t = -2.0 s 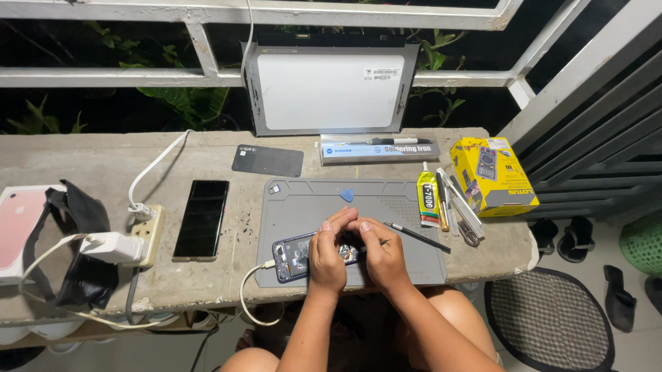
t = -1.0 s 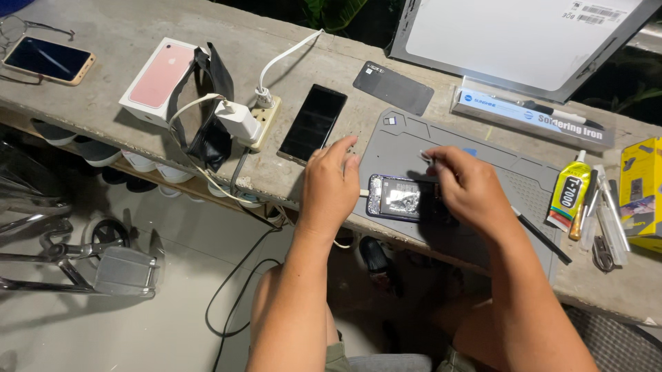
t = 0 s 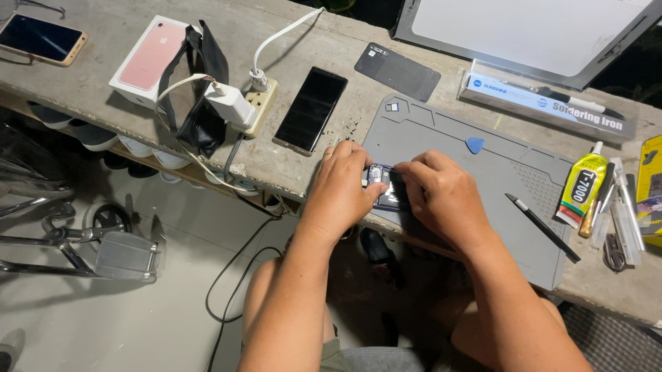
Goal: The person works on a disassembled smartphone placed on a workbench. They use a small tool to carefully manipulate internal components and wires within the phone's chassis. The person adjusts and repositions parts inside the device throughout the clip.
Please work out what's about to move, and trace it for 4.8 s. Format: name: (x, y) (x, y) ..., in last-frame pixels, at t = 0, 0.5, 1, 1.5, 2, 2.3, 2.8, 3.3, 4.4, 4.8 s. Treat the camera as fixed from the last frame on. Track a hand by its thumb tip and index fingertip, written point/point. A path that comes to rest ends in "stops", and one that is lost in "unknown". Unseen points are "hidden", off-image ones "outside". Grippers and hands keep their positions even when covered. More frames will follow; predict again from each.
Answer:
disassembled smartphone: (403, 190) (414, 190) stops
left hand: (381, 190)/(368, 166) (380, 188)/(369, 166) (379, 189)/(369, 167) (380, 189)/(371, 166) (380, 188)/(369, 167) (374, 174)/(368, 166) (379, 164)/(378, 163) (379, 163)/(376, 166) (374, 158)/(374, 165) (375, 160)/(373, 166)
right hand: (411, 175)/(401, 174) (401, 174)/(392, 174) (395, 172)/(392, 173) (396, 169)/(392, 172) (395, 171)/(392, 170) (396, 169)/(393, 168) (395, 170)/(392, 167) (400, 177)/(396, 172) (397, 176)/(390, 173) (393, 173)/(390, 173)

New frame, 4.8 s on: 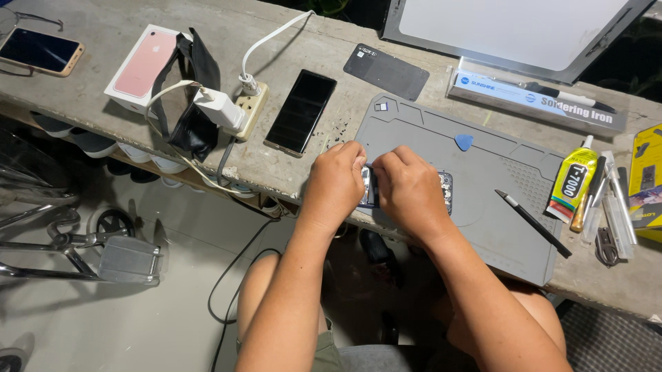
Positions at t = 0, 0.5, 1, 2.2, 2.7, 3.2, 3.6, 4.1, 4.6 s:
small thin metal tool: (371, 166) (370, 165) (370, 164) (384, 147) (389, 140) (387, 141) (384, 141) hidden hidden
left hand: (362, 157)/(360, 164) (357, 156)/(359, 162) (365, 164)/(362, 165) (351, 142)/(354, 127) (357, 123)/(345, 134) (371, 129)/(367, 127) (362, 119)/(347, 121) (338, 150)/(329, 151) (371, 200)/(359, 163)
right hand: (381, 170)/(379, 170) (378, 168)/(379, 168) (378, 167)/(378, 166) (393, 154)/(390, 148) (399, 147)/(396, 141) (396, 147)/(394, 139) (394, 148)/(391, 141) (386, 173)/(377, 166) (382, 169)/(373, 166)

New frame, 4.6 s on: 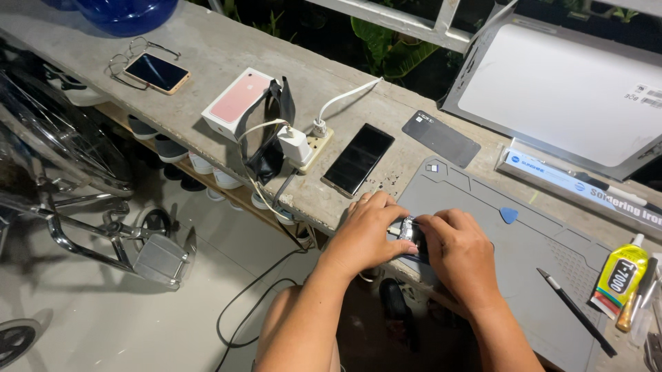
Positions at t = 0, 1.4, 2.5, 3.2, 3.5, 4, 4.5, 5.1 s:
small thin metal tool: hidden (575, 207) (552, 200) (422, 219) (418, 220) stops
right hand: (428, 226)/(420, 221) (567, 202)/(538, 199) (543, 201)/(519, 197) (430, 228)/(425, 222) (430, 227)/(420, 222) (428, 226)/(421, 225) (428, 226)/(421, 225) (424, 221)/(418, 224)

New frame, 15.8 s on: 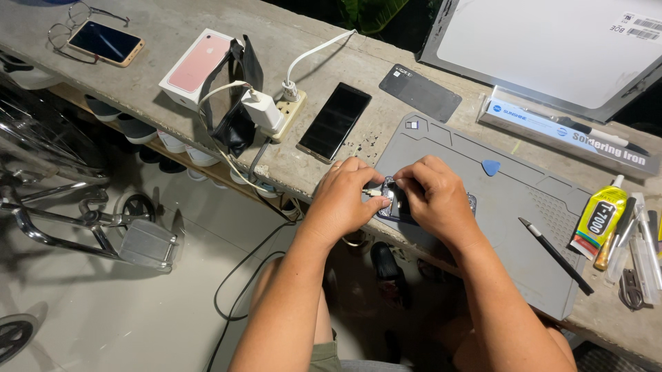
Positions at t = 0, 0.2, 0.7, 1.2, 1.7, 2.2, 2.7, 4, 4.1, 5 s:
left hand: (383, 202)/(381, 182) (383, 202)/(383, 179) (392, 175)/(390, 175) (375, 149)/(354, 170) (377, 199)/(376, 179) (381, 218)/(375, 188) (381, 218)/(375, 187) unknown

